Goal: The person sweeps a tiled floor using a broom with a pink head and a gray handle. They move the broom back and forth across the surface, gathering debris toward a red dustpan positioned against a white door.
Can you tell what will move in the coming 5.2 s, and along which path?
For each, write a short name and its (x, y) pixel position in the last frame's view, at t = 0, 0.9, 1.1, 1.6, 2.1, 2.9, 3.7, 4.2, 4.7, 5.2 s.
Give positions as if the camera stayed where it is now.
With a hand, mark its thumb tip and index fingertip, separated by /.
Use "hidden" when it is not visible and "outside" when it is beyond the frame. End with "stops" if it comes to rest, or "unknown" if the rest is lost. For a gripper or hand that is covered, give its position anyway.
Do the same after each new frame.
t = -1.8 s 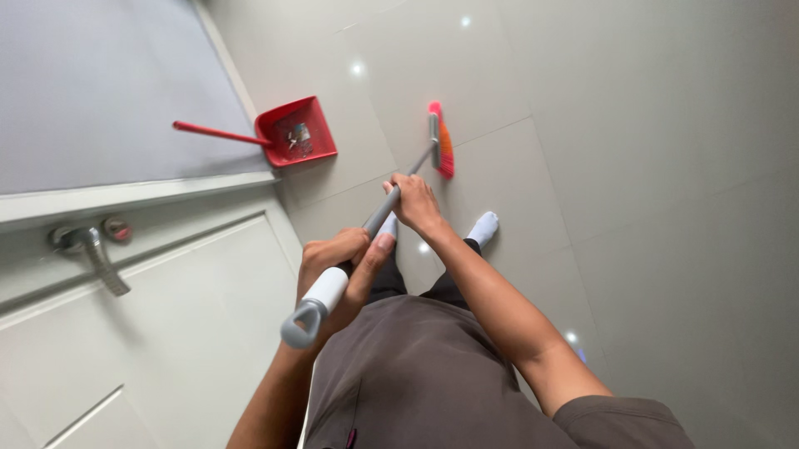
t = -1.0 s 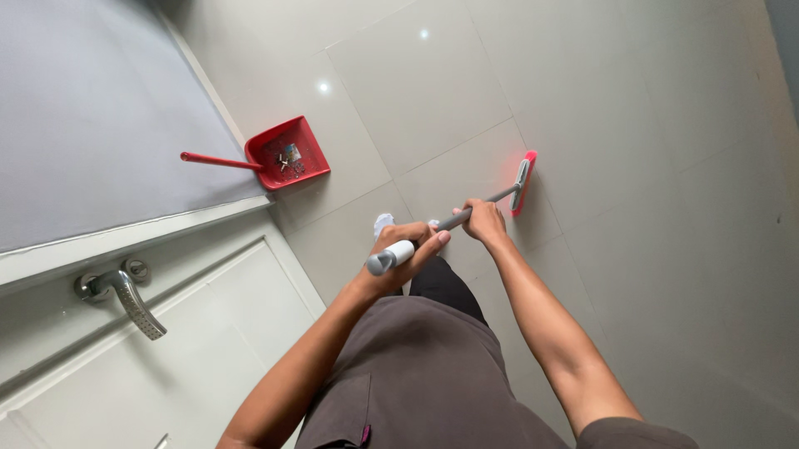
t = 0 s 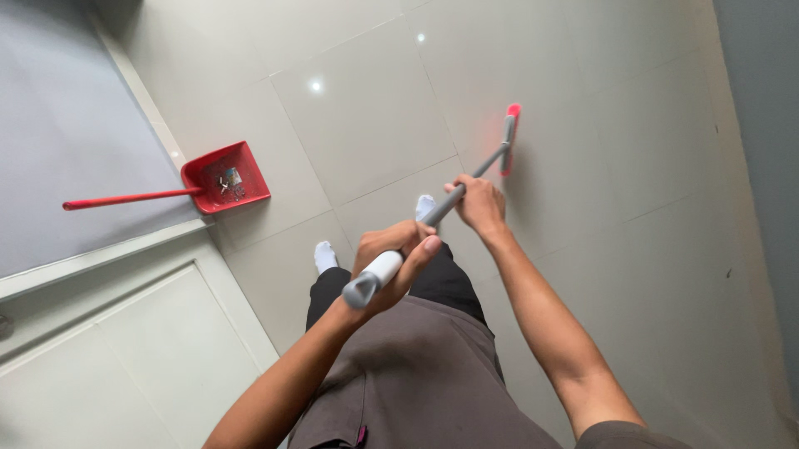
pink broom with gray handle: (449, 202) (395, 190) (413, 186) (203, 232) (143, 240) (72, 239) (380, 201) (597, 179) (660, 164) (764, 73)
left hand: (433, 239)/(409, 262) (433, 246)/(398, 295) (392, 221)/(385, 246) (102, 271)/(96, 313) outside outside (374, 217)/(362, 253) (763, 225)/(696, 249) (725, 155)/(695, 173) outside
right hand: (446, 186)/(454, 188) (381, 190)/(393, 190) (415, 183)/(429, 182) (240, 214)/(258, 216) (209, 223)/(226, 220) (133, 227)/(155, 226) (373, 193)/(382, 197) (532, 171)/(533, 183) (615, 166)/(619, 168) (647, 100)/(642, 105)

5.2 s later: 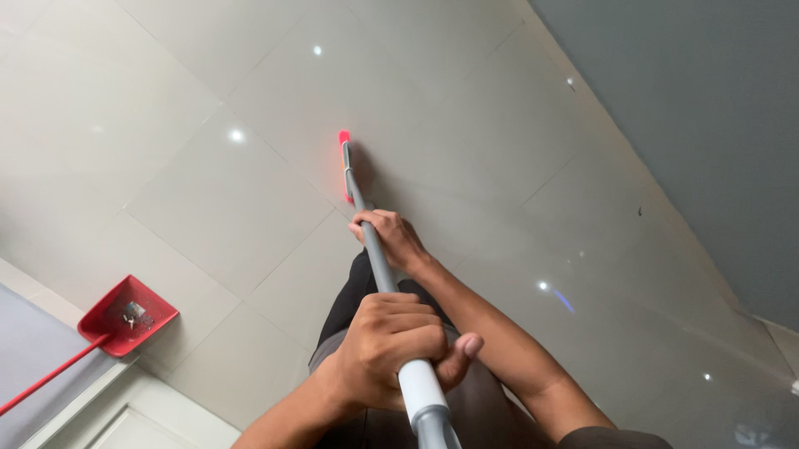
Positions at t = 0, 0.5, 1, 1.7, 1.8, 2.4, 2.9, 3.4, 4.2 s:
pink broom with gray handle: (372, 239) (545, 174) (486, 117) (489, 141) (478, 137) (306, 240) (342, 230) (215, 276) (198, 266)
left hand: (470, 335)/(412, 364) (582, 191)/(554, 206) (569, 112)/(567, 160) (532, 169)/(524, 208) (496, 158)/(493, 187) (268, 325)/(294, 338) (291, 289)/(299, 322) (135, 356)/(167, 396) (83, 357)/(111, 379)
right hand: (354, 228)/(359, 227) (524, 173)/(529, 177) (442, 118)/(452, 121) (465, 143)/(473, 139) (464, 139)/(472, 135) (316, 214)/(325, 208) (358, 208)/(371, 203) (241, 250)/(260, 244) (248, 236)/(262, 228)

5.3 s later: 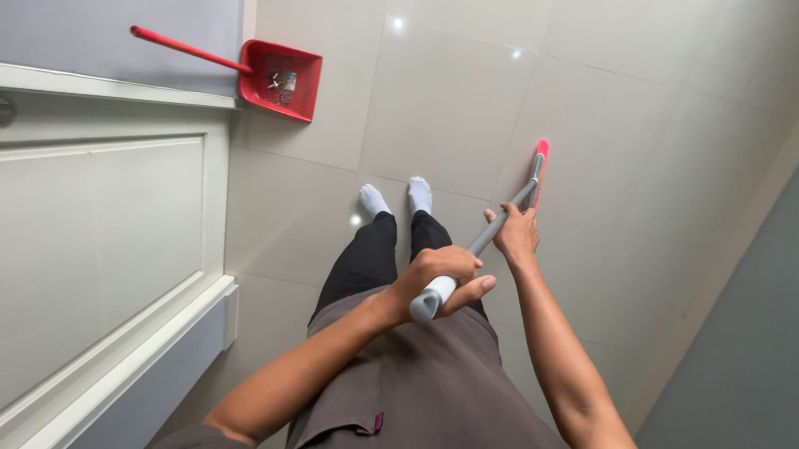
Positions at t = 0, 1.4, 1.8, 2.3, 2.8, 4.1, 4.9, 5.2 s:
pink broom with gray handle: (494, 226) (290, 175) (173, 164) (283, 186) (278, 174) (383, 213) (399, 149) (347, 119)
left hand: (490, 282)/(460, 290) (164, 182)/(159, 205) (39, 200)/(29, 238) (160, 240)/(137, 256) (194, 184)/(170, 203) (358, 249)/(336, 275) (341, 148)/(337, 179) (274, 96)/(269, 129)
right hand: (487, 211)/(505, 204) (330, 171)/(341, 177) (216, 149)/(232, 153) (313, 175)/(330, 178) (304, 164)/(317, 172) (385, 192)/(395, 194) (411, 148)/(424, 151) (368, 131)/(382, 132)

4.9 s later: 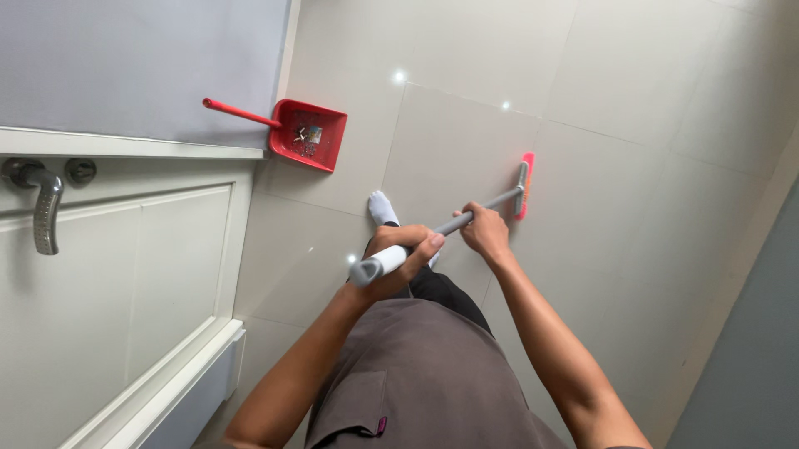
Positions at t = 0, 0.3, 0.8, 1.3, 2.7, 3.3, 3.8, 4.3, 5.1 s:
pink broom with gray handle: (458, 222) (412, 195) (394, 178) (641, 259) (604, 300) (580, 308) (790, 395) (740, 369) (734, 434)
left hand: (439, 235)/(428, 259) (388, 194)/(376, 218) (493, 220)/(449, 242) (720, 303)/(688, 320) (726, 381)/(662, 389) (662, 362)/(625, 381) outside outside/(788, 424) outside
right hand: (454, 214)/(465, 216) (414, 197)/(425, 198) (363, 171)/(367, 175) (586, 247)/(587, 248) (546, 276)/(546, 274) (534, 279)/(534, 280) (698, 345)/(694, 342) (684, 334)/(686, 335) (661, 373)/(664, 373)

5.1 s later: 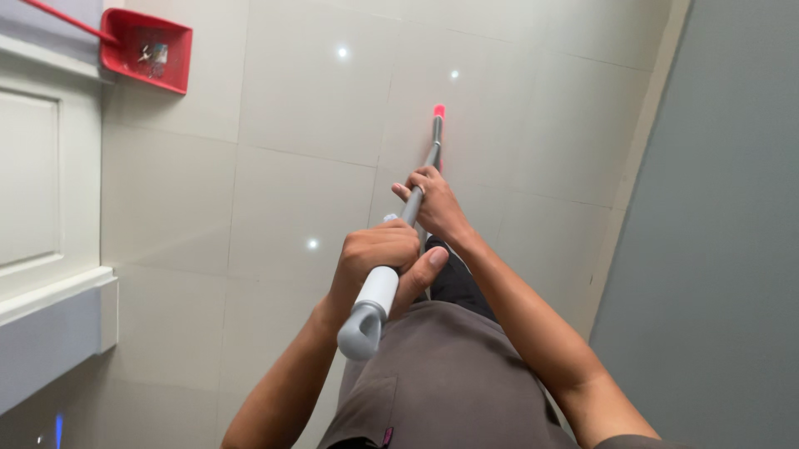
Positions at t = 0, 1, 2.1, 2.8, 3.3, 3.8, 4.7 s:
pink broom with gray handle: (413, 203) (748, 158) outside outside outside outside (669, 38)
left hand: (439, 249)/(399, 279) outside outside outside outside outside outside/(756, 40)
right hand: (396, 186)/(408, 191) (641, 156)/(638, 159) outside outside outside outside (606, 64)/(613, 64)

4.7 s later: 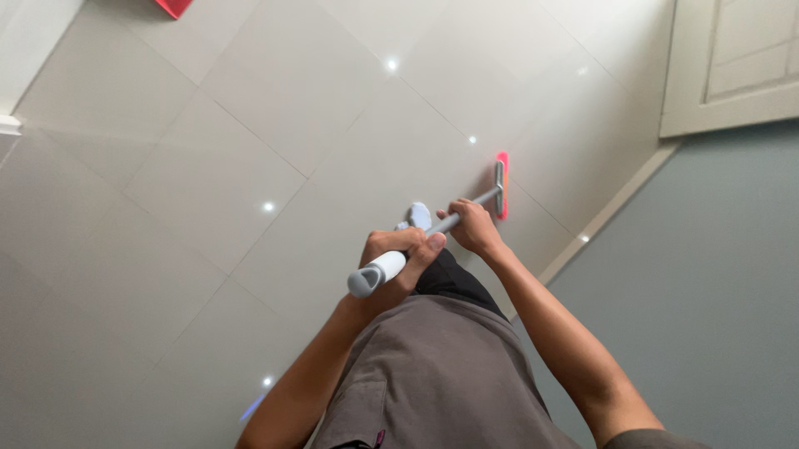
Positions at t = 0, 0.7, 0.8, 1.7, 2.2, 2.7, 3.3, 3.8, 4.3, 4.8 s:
pink broom with gray handle: (446, 224) (409, 179) (400, 174) (304, 172) (284, 175) (273, 187) (254, 127) (84, 35) (247, 126) (144, 93)
left hand: (439, 235)/(419, 269) (397, 165)/(381, 209) (392, 166)/(371, 207) (226, 157)/(204, 185) (211, 169)/(189, 198) (199, 210)/(173, 219) (168, 71)/(160, 99) outside (125, 65)/(100, 92) outside
right hand: (439, 213)/(450, 216) (403, 179)/(410, 181) (387, 174)/(396, 176) (330, 175)/(339, 185) (307, 170)/(318, 182) (294, 178)/(311, 193) (286, 133)/(298, 147) (137, 55)/(164, 78) (293, 148)/(308, 157) (193, 104)/(216, 115)

